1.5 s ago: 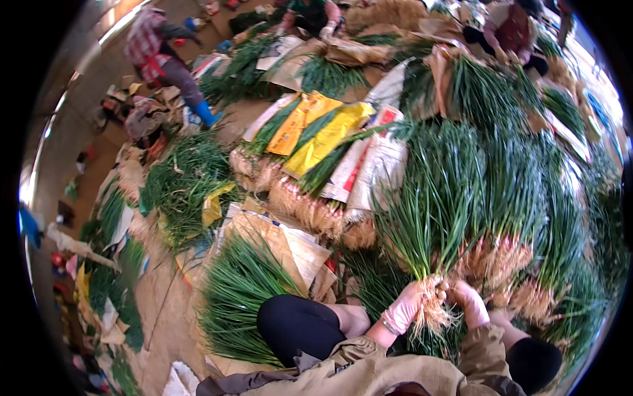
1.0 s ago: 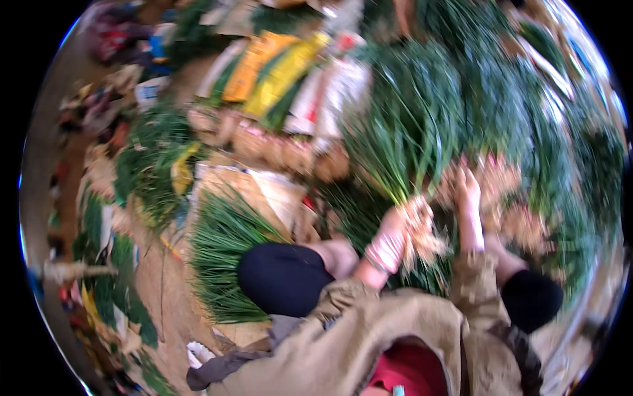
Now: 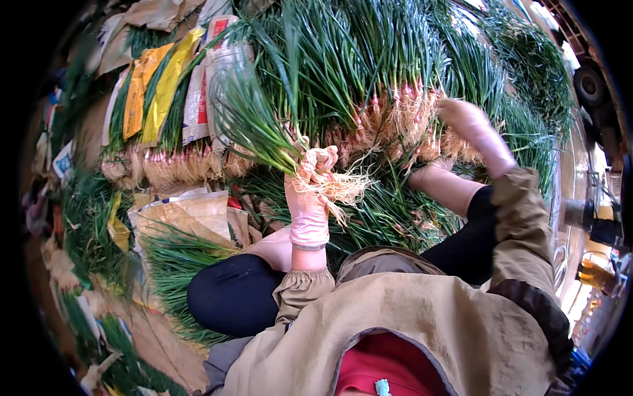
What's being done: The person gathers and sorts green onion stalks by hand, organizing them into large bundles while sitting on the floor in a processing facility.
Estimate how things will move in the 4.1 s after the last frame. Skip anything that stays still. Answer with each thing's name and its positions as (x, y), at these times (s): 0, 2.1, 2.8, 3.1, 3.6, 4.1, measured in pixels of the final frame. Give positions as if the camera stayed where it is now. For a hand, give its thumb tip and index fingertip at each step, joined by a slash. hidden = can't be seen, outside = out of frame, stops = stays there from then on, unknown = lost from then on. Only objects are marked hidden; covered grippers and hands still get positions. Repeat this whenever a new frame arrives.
bunch of green onions: (280, 148) (301, 152) (301, 156) (290, 157) (306, 150) (305, 144)
left hand: (306, 155)/(318, 154) (339, 163)/(340, 157) (339, 159)/(342, 160) (335, 161)/(345, 159) (342, 165)/(350, 163) (325, 164)/(333, 170)
right hand: (440, 112)/(440, 105) (348, 117)/(361, 107) (370, 123)/(359, 136) (390, 192)/(395, 184) (337, 141)/(340, 147) (343, 125)/(337, 134)

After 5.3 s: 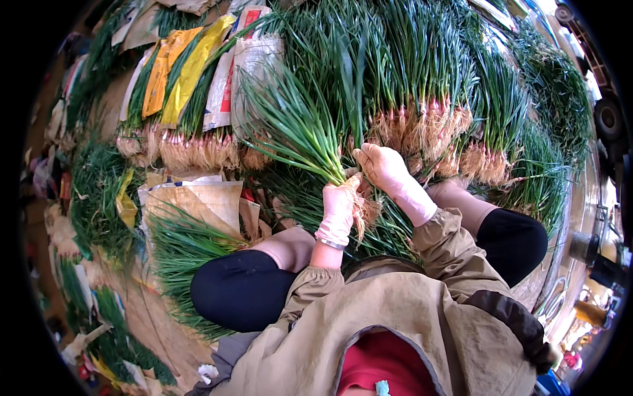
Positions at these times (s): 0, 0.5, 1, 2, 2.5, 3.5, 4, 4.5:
bunch of green onions: (318, 156) (325, 154) (319, 154) (323, 149) (329, 152) (333, 153) stops
single green onion stalk: hidden hidden hidden (374, 109) (365, 132) hidden hidden hidden
left hand: (358, 173)/(359, 171) (360, 171)/(364, 177) (355, 171)/(361, 169) (363, 166)/(365, 160) (365, 172)/(372, 171) (368, 171)/(373, 175) stops
right hand: (357, 154)/(364, 156) (358, 138)/(354, 147) (361, 161)/(351, 169) (371, 149)/(373, 148) (391, 127)/(384, 136) (374, 132)/(365, 145) (378, 171)/(373, 177) (366, 153)/(362, 155)

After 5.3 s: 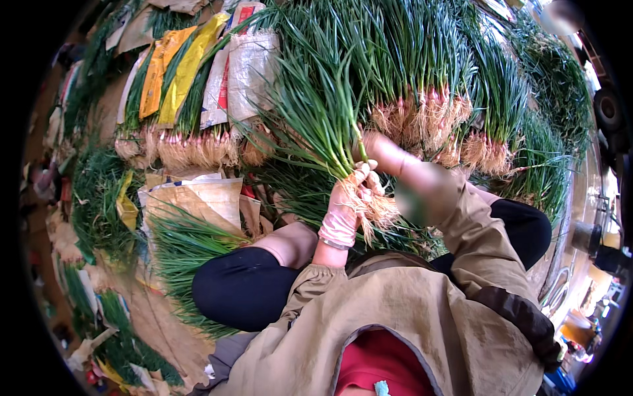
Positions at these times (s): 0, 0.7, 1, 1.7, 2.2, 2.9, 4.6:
bunch of green onions: (331, 148) (312, 151) (322, 153) (326, 150) (314, 144) (317, 148) (328, 148)
left hand: (362, 167)/(372, 166) (353, 166)/(360, 160) (362, 170)/(366, 167) (364, 169)/(367, 174) (349, 164)/(354, 166) (365, 165)/(361, 163) (361, 173)/(369, 166)
right hand: (360, 149)/(358, 153) (381, 110)/(380, 116) (362, 141)/(358, 146) (351, 144)/(349, 153) (361, 156)/(363, 161) (365, 135)/(362, 144) (382, 128)/(385, 124)

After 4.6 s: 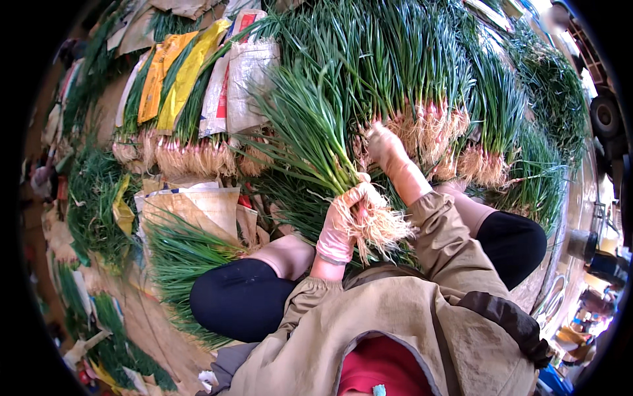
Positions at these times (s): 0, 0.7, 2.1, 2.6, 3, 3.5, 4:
bunch of green onions: (328, 160) (318, 158) (315, 161) (312, 162) (317, 166) (292, 159) (330, 157)
left hand: (361, 187)/(369, 180) (360, 179)/(358, 170) (358, 183)/(357, 177) (355, 179)/(354, 172) (363, 181)/(360, 178) (343, 178)/(338, 170) (365, 184)/(364, 177)
right hand: (382, 140)/(385, 136) (397, 106)/(390, 112) (382, 197)/(385, 194) (380, 115)/(378, 122) (379, 153)/(377, 164) (368, 99)/(383, 104) (463, 121)/(455, 114)

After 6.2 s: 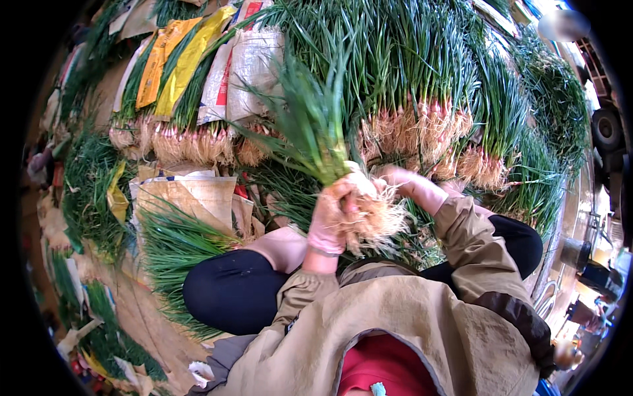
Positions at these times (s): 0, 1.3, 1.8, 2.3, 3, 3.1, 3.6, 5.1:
bunch of green onions: (324, 150) (321, 155) (313, 155) (281, 160) (310, 160) (316, 158) (311, 165) (285, 155)
left hand: (352, 182)/(359, 173) (361, 173)/(361, 167) (357, 174)/(355, 168) (325, 167)/(327, 165) (350, 178)/(354, 179) (351, 179)/(359, 180) (329, 183)/(337, 169) (318, 174)/(320, 162)
right hand: (368, 169)/(368, 167) (374, 139)/(364, 144) (363, 132)/(358, 141) (374, 214)/(365, 204) (370, 126)/(365, 134) (356, 143)/(350, 152) (369, 147)/(370, 137) (333, 120)/(347, 131)

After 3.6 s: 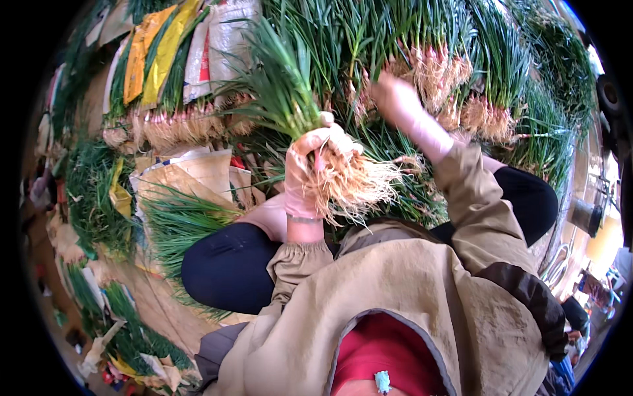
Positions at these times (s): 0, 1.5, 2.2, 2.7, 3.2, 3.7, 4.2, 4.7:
bunch of green onions: (300, 117) (275, 113) (288, 116) (300, 119) (301, 118) (249, 138) (255, 122) (301, 111)
left hand: (321, 134)/(329, 120) (312, 128)/(313, 117) (334, 127)/(337, 124) (346, 138)/(343, 132) (338, 138)/(344, 142) (271, 154)/(275, 134) (296, 154)/(312, 108) (344, 129)/(347, 127)
right hand: (367, 99)/(368, 90) (327, 76)/(343, 86) (367, 82)/(357, 87) (353, 111)/(361, 113) (331, 90)/(331, 96) (350, 123)/(355, 117) (387, 163)/(391, 162) (369, 59)/(368, 67)

